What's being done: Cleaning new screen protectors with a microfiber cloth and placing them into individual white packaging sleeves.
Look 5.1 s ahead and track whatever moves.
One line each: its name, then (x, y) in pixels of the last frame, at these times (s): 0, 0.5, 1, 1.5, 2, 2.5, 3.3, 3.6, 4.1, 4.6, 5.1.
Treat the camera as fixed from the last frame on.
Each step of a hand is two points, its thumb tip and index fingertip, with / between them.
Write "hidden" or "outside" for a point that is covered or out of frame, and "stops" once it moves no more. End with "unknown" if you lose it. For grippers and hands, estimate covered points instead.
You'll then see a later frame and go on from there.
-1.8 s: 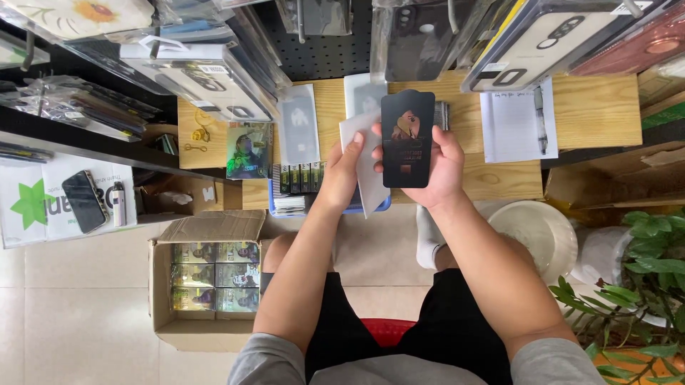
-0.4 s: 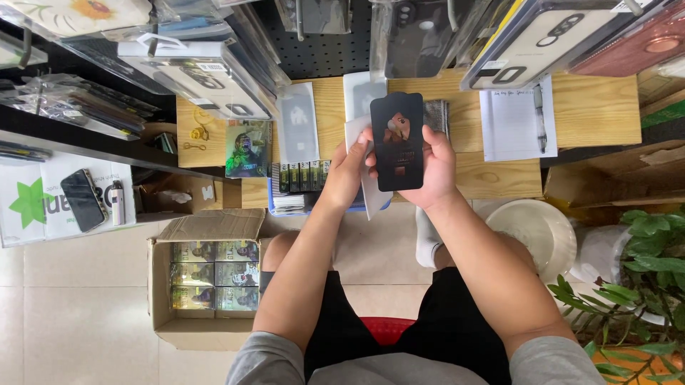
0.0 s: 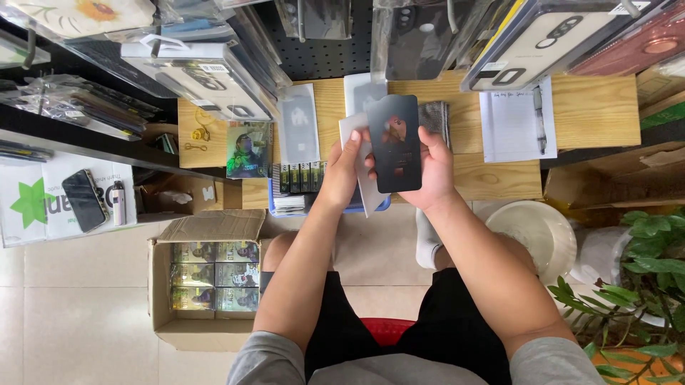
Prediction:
black screen protector with gorilla print: (395, 143) (382, 156) (365, 152) (351, 150) (351, 155) (374, 161) (372, 187) (365, 195) (337, 142) (364, 160) (357, 155)
white packaging sleeve: (366, 176) (355, 160) (342, 162) (332, 161) (332, 162) (357, 166) (358, 187) (348, 184) (315, 152) (344, 162) (338, 160)
gray microfiber cloth: (435, 118) (435, 118) (435, 118) (427, 137) (424, 137) (392, 128) (388, 137) (378, 144) (346, 186) (396, 155) (385, 155)
left hand: (357, 131)/(372, 142) (353, 130)/(358, 142) (337, 121)/(379, 118) (319, 115)/(365, 111) (316, 120)/(368, 115) (355, 132)/(392, 133) (363, 137)/(388, 132) (345, 128)/(375, 118) (304, 122)/(334, 96) (343, 134)/(369, 106) (333, 130)/(357, 104)
right hand: (422, 131)/(391, 123) (392, 140)/(377, 145) (386, 147)/(386, 141) (441, 126)/(453, 115) (426, 133)/(432, 127) (405, 131)/(406, 122) (377, 160)/(366, 142) (367, 177)/(354, 155) (343, 209)/(328, 203) (399, 139)/(410, 137) (380, 148)/(401, 148)

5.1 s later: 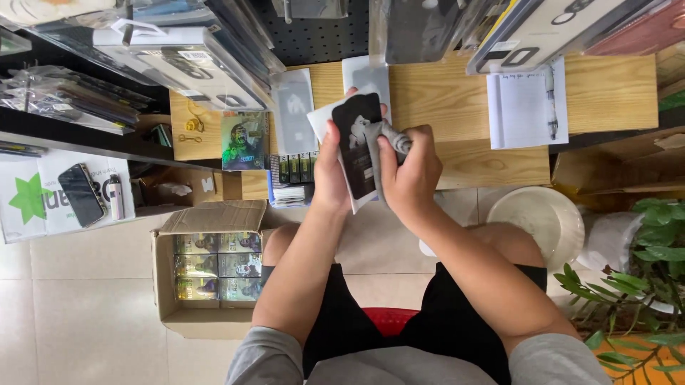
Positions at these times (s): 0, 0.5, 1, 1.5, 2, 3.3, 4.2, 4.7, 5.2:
black screen protector with gorilla print: (356, 145) (356, 147) (377, 168) (355, 138) (329, 137) (326, 129) (324, 137) (352, 138) (364, 147)
white packaging sleeve: (337, 152) (337, 151) (363, 162) (329, 153) (305, 148) (301, 142) (302, 149) (337, 142) (348, 127)
gray microfiber cloth: (385, 148) (385, 147) (391, 132) (349, 166) (339, 201) (342, 175) (385, 175) (390, 168) (393, 166)
left hand: (331, 120)/(356, 91) (333, 123)/(352, 91) (372, 123)/(379, 127) (327, 121)/(354, 96) (290, 112)/(317, 81) (289, 111)/(316, 83) (287, 119)/(315, 86) (342, 119)/(348, 89) (366, 126)/(348, 89)
right hand: (381, 137)/(403, 138) (383, 138)/(399, 136) (388, 123)/(403, 123) (358, 162)/(359, 161) (347, 190)/(341, 195) (328, 205)/(318, 200) (394, 154)/(394, 159) (391, 143)/(388, 143) (368, 156)/(370, 154)

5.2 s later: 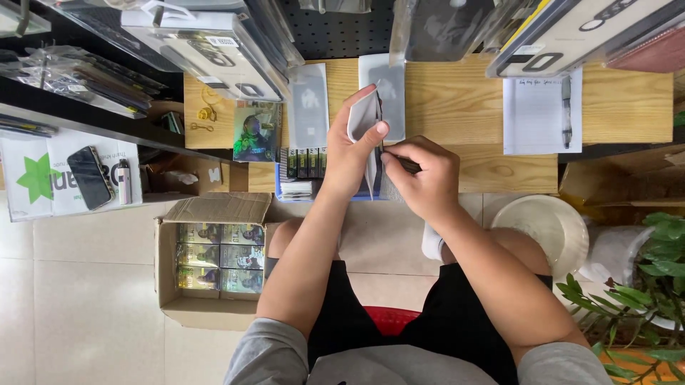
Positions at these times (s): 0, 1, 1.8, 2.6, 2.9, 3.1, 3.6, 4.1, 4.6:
black screen protector with gorilla print: (379, 144) (375, 143) (368, 145) (379, 164) (374, 183) (372, 118) (344, 122) (370, 137) (393, 178)
white packaging sleeve: (364, 123) (347, 147) (343, 148) (363, 156) (359, 160) (342, 117) (317, 122) (348, 137) (383, 140)
gray microfiber cloth: (407, 165) (418, 179) (415, 140) (400, 121) (393, 128) (378, 141) (356, 178) (410, 145) (422, 137)
left hand: (382, 123)/(366, 85) (343, 109)/(401, 109) (344, 111)/(387, 104) (368, 113)/(402, 117) (363, 121)/(390, 120) (345, 105)/(384, 108) (310, 99)/(356, 83) (354, 105)/(387, 97) (398, 132)/(407, 127)
right hand: (382, 153)/(384, 152) (401, 140)/(401, 141) (400, 131)/(405, 120) (397, 137)/(389, 112) (378, 155)/(368, 133) (363, 173)/(349, 153) (350, 204)/(331, 189) (427, 123)/(424, 130) (408, 124)/(431, 122)

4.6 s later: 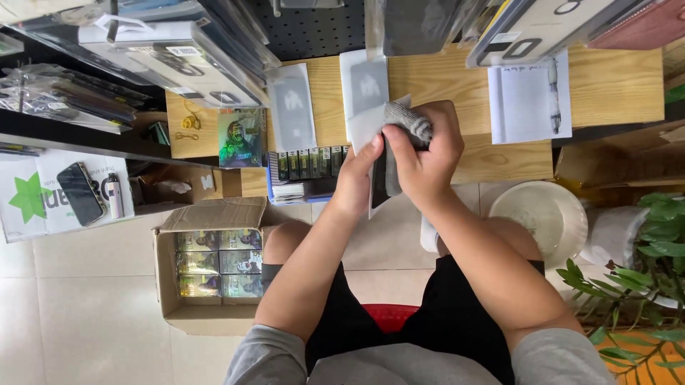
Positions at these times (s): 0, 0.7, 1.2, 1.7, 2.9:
black screen protector with gorilla print: (379, 176) (378, 159) (378, 155) (355, 138) (356, 130)
white packaging sleeve: (366, 139) (361, 143) (360, 148) (333, 143) (331, 141)
gray microfiber cloth: (404, 134) (402, 129) (404, 127) (380, 144) (352, 167)
left hand: (380, 129)/(390, 124) (368, 128)/(383, 116) (362, 129)/(375, 119) (330, 109)/(363, 93) (331, 111)/(370, 100)
right hand: (388, 121)/(411, 118) (397, 111)/(407, 107) (401, 107)/(410, 104) (379, 126)/(381, 125) (355, 162)/(348, 158)

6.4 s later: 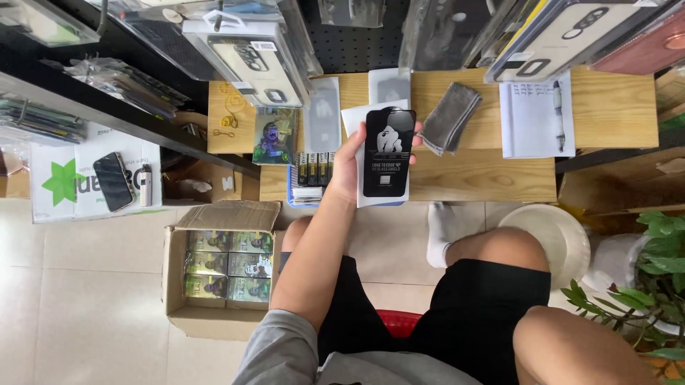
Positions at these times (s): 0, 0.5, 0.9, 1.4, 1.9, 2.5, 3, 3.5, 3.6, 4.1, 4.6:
black screen protector with gorilla print: (387, 151) (390, 155) (390, 154) (388, 154) (390, 155) (404, 168) (419, 192) (497, 135) (501, 133) (478, 147) (451, 141)
white packaging sleeve: (362, 155) (363, 158) (363, 158) (361, 156) (364, 157) (379, 170) (394, 187) (413, 167) (417, 171) (422, 200) (431, 191)
left hand: (363, 117)/(410, 114) (368, 118)/(412, 116) (367, 119)/(413, 116) (362, 117)/(413, 116) (366, 119)/(408, 125) (395, 131)/(425, 141) (417, 160)/(435, 161) (416, 158)/(394, 169) (421, 166)/(394, 173) (438, 194)/(433, 192) (434, 178)/(436, 175)

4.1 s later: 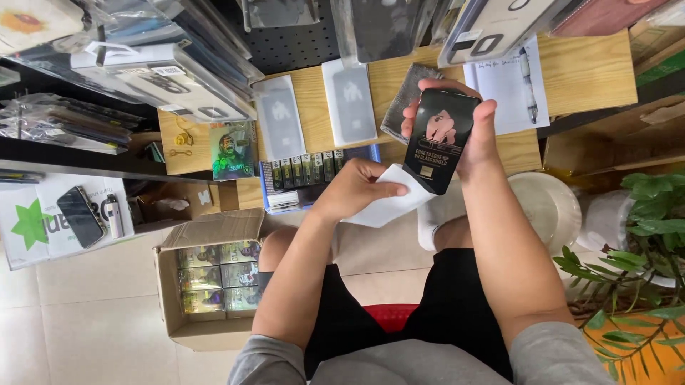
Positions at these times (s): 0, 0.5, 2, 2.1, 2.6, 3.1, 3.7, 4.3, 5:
black screen protector with gorilla print: (440, 139) (407, 139) hidden hidden hidden hidden hidden hidden hidden
white packaging sleeve: (391, 200) (400, 189) (359, 124) (360, 125) (365, 126) (357, 124) (349, 112) (356, 110) (364, 120)
left hand: (406, 192)/(402, 190) (400, 175)/(403, 171) (328, 126)/(316, 114) (343, 130)/(327, 122) (354, 133)/(335, 134) (330, 125)/(328, 122) (298, 118)/(308, 109) (334, 127)/(326, 120) (355, 131)/(331, 133)
right hand: (495, 106)/(420, 85) (445, 134)/(391, 100) (385, 121)/(392, 113) (384, 118)/(395, 109) (363, 127)/(398, 120) (383, 119)/(390, 110) (392, 116)/(390, 112) (378, 125)/(383, 104) (365, 129)/(400, 116)

